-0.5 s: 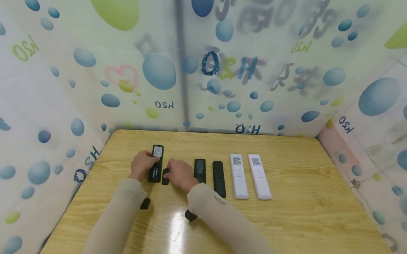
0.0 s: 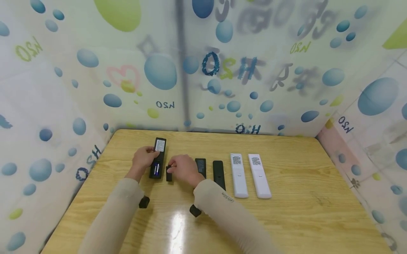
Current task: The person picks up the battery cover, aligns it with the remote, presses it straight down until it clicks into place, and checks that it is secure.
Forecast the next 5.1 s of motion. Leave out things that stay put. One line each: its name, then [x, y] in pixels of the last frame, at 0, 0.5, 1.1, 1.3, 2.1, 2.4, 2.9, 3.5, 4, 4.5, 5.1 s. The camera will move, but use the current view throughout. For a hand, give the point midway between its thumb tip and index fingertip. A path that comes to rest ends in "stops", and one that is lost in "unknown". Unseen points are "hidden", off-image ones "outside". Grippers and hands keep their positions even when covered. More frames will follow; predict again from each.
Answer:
black remote with white label: [158, 159] [170, 160] [186, 162] stops
black battery cover: [169, 174] [183, 171] [197, 168] [197, 168] [185, 172] [185, 173] [185, 178] stops
left hand: [152, 150] [165, 151] [181, 155] stops
right hand: [164, 168] [178, 166] [192, 163] [192, 163] [183, 169] [182, 169] [182, 173] [182, 171] [183, 172] [187, 170] [186, 168]

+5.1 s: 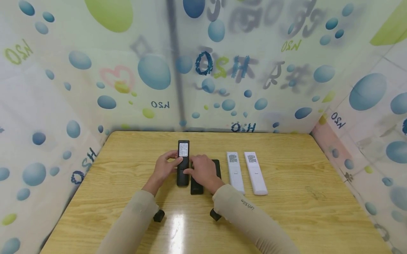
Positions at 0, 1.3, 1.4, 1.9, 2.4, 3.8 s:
right hand: [183, 168] [182, 169] [182, 168] [183, 168] [183, 168] [191, 166]

